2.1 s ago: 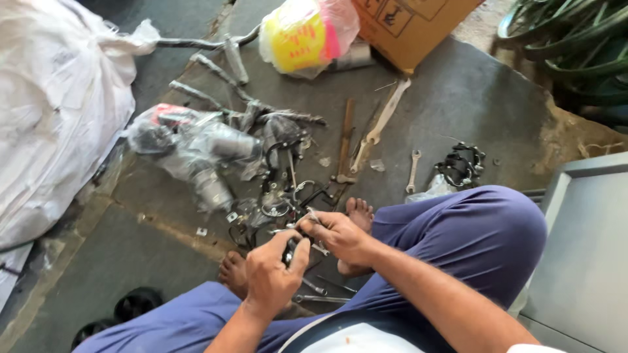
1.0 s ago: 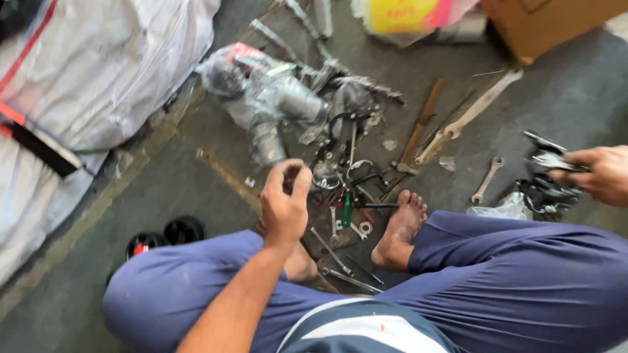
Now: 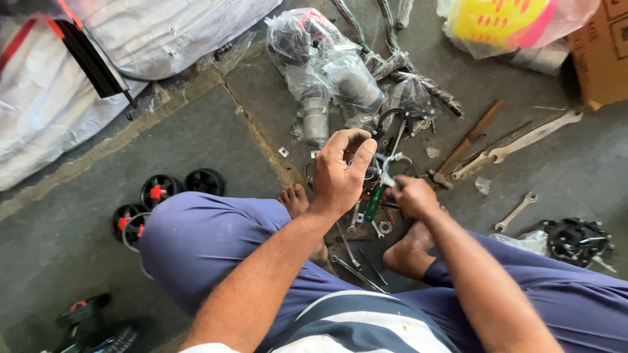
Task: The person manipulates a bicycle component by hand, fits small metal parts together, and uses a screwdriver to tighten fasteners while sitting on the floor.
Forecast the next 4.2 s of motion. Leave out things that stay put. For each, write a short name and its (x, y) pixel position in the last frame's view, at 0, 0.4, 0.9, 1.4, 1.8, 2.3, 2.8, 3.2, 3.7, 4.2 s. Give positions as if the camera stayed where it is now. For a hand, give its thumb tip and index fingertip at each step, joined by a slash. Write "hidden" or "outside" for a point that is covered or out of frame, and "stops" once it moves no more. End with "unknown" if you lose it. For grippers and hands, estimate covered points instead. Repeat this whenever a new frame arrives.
black bicycle brake caliper: (391, 165) (406, 159) (403, 160) (403, 166) (408, 168) (393, 159) (402, 152) (395, 147) (399, 148) (384, 148)
small steel wrench: (390, 181) (450, 166) (438, 167) (425, 174) (444, 162) hidden hidden hidden hidden hidden
left hand: (372, 142)/(367, 138) (369, 140)/(405, 159) (364, 142)/(392, 154) (395, 184)/(413, 148) (381, 154)/(405, 151) (380, 157)/(386, 137) (380, 150)/(387, 137) (367, 142)/(365, 148) (369, 145)/(367, 153) (372, 146)/(366, 131)
right hand: (387, 191)/(392, 185) (458, 175)/(426, 173) (441, 176)/(416, 173) (418, 181)/(401, 179) (446, 169)/(429, 170) (385, 198)/(391, 186) (423, 154)/(411, 148) (396, 162)/(390, 158) (395, 165)/(391, 156) (386, 171)/(383, 164)

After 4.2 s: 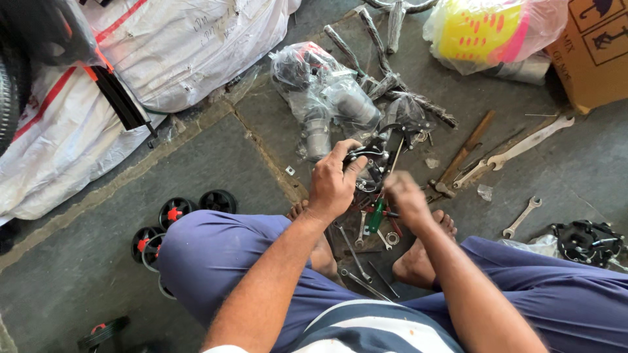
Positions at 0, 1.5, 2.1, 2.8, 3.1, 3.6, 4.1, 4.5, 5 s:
black bicycle brake caliper: (367, 157) (360, 150) (364, 151) (342, 132) (377, 153) (386, 197) (372, 174) (381, 167) (391, 191)
small steel wrench: hidden hidden (419, 203) (419, 203) hidden hidden hidden (404, 173) (400, 197)
green-handled screwdriver: (380, 203) (417, 230) (415, 238) (399, 215) (372, 202) (346, 183) stops
left hand: (366, 158)/(359, 145) (364, 152)/(350, 142) (368, 153)/(355, 142) (345, 135)/(335, 130) (361, 151)/(362, 146) (388, 208)/(391, 183) (381, 188)/(378, 151) (386, 186)/(382, 154) (381, 210)/(389, 177)
right hand: (385, 182)/(383, 177) (451, 283)/(446, 252) (441, 289)/(447, 263) (414, 243)/(413, 219) (395, 196)/(396, 174) (393, 209)/(381, 186) (406, 209)/(406, 209) (403, 183)/(402, 177) (396, 204)/(397, 200)

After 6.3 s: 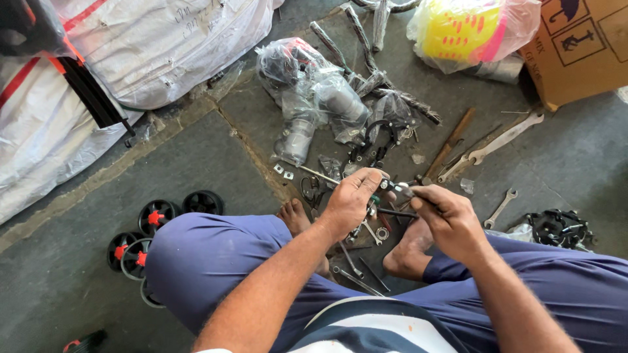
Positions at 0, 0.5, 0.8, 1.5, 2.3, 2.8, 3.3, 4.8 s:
black bicycle brake caliper: (384, 187) (387, 189) (385, 194) (391, 202) (393, 200) (395, 196) (394, 189) (393, 189)
small steel wrench: (406, 191) (392, 206) (399, 204) (405, 204) (412, 201) (407, 191) (417, 202) (403, 195)
left hand: (378, 174)/(390, 180) (383, 176)/(389, 178) (390, 186)/(389, 186) (391, 187)/(401, 191) (391, 187)/(402, 188) (395, 187)/(401, 185) (390, 179)/(394, 174) (390, 179)/(396, 174)
right hand: (413, 202)/(410, 192) (389, 210)/(384, 211) (408, 214)/(407, 207) (412, 208)/(405, 188) (400, 206)/(407, 185) (428, 204)/(406, 183) (416, 207)/(418, 199) (410, 209)/(405, 205)

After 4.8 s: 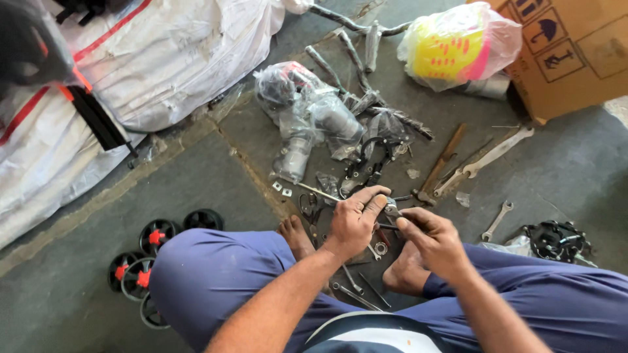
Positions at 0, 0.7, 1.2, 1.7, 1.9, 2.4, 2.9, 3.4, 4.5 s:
black bicycle brake caliper: (386, 206) (383, 203) (369, 210) (375, 237) (382, 249) (377, 228) (378, 227) (380, 226) (383, 218)
small steel wrench: (395, 212) (421, 204) (395, 210) (393, 230) (419, 244) (404, 225) (411, 222) (396, 219) (426, 213)
left hand: (382, 196)/(387, 192) (370, 188)/(373, 188) (369, 193)/(381, 211) (386, 214)/(388, 233) (391, 227)/(384, 248) (380, 205)/(391, 223) (381, 203)/(390, 221) (386, 206)/(389, 214) (420, 262)/(407, 249)
right hand: (403, 225)/(397, 221) (400, 215)/(398, 208) (402, 219)/(397, 214) (408, 243)/(410, 240) (425, 257)/(419, 233) (388, 228)/(398, 221) (388, 230)/(392, 220) (416, 225)/(415, 220) (414, 219)/(403, 209)

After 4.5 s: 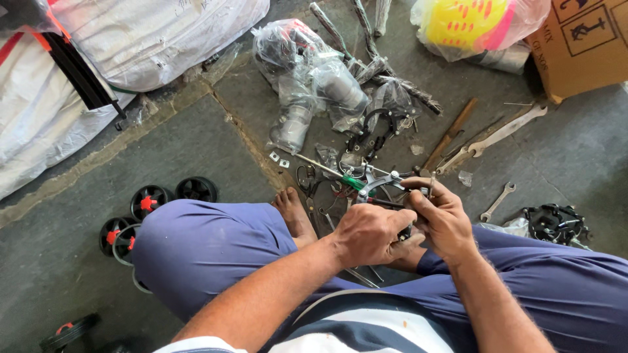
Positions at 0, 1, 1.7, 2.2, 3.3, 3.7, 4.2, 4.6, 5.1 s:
black bicycle brake caliper: (385, 193) (376, 167) (546, 224) hidden hidden hidden hidden hidden hidden
black bicycle brake caliper: (352, 160) (352, 160) (352, 160) (353, 163) (388, 148) (387, 144) (381, 144) (380, 146) (338, 128)
small steel wrench: (431, 188) (411, 189) (432, 177) (359, 168) (406, 180) (407, 174) (406, 166) (406, 160) (370, 183)
left hand: (421, 239)/(408, 225) (361, 169)/(354, 148) (332, 128)/(330, 118) (327, 132)/(326, 127) (369, 152)/(356, 160) (374, 153)/(353, 155) (368, 145)/(362, 142) (368, 153)/(359, 145) (342, 140)/(326, 135)
right hand: (417, 195)/(406, 184) (391, 208)/(392, 200) (450, 193)/(447, 188) (358, 171)/(361, 171) (377, 191)/(378, 176) (381, 187)/(379, 174) (381, 187)/(378, 173) (393, 175)/(384, 171) (352, 209)/(352, 197)

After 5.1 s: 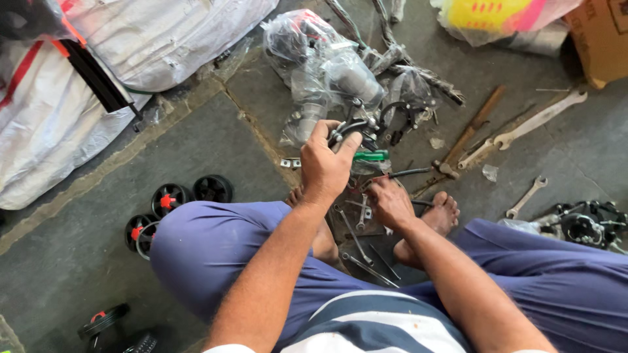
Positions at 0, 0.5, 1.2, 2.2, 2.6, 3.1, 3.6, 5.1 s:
black bicycle brake caliper: (351, 128) (339, 124) (360, 122) (366, 126) (356, 132) (345, 140) (333, 131) (398, 142)
small steel wrench: (388, 179) (353, 201) (353, 201) (353, 201) (353, 201) (353, 201) (353, 201) hidden
green-handled screwdriver: (359, 157) (372, 197) (438, 233) (422, 241) (419, 240) (419, 237) (416, 203) (363, 227)
left hand: (358, 134)/(342, 128) (371, 133)/(354, 121) (369, 130)/(349, 121) (372, 136)/(356, 131) (372, 136)/(354, 132) (366, 135)/(352, 131) (344, 123)/(330, 118) (370, 143)/(370, 153)
right hand: (370, 200)/(370, 188) (384, 208)/(399, 197) (457, 262)/(458, 242) (459, 273)/(457, 250) (456, 275)/(457, 246) (453, 270)/(445, 250) (452, 246)/(449, 224) (404, 164)/(394, 163)

